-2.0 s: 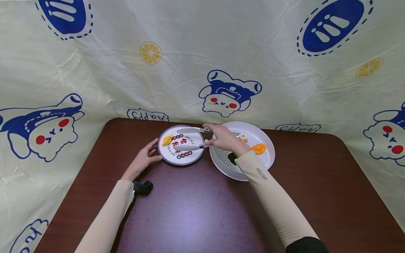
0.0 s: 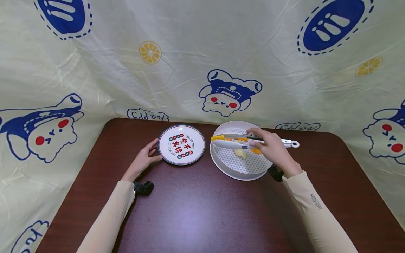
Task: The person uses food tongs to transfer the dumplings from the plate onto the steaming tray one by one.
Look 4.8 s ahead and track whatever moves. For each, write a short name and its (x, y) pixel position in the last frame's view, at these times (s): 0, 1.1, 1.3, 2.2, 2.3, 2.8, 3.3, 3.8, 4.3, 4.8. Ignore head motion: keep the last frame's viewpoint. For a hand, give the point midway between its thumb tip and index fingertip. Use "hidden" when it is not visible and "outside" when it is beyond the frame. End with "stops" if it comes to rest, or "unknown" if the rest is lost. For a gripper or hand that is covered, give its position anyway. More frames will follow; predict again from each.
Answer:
white and metal food tongs: (249, 141) (286, 159) (285, 158) (239, 151) (234, 151) (218, 152) (211, 155) (206, 161) (203, 166) (204, 168)
yellow dumpling: (218, 138) (250, 163) stops
right hand: (254, 138) (291, 155) (290, 154) (247, 149) (243, 149) (227, 151) (220, 154) (216, 161) (215, 165) (215, 167)

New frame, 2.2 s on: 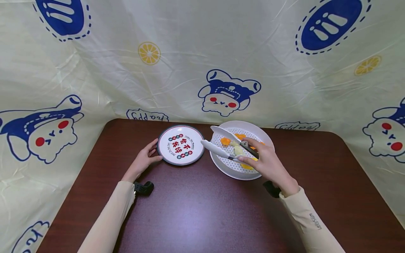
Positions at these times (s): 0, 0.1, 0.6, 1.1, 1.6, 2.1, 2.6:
white and metal food tongs: (238, 150) (233, 151) (217, 152) (210, 155) (205, 160) (203, 165) (204, 167)
right hand: (246, 149) (242, 149) (226, 151) (219, 154) (216, 160) (214, 165) (215, 167)

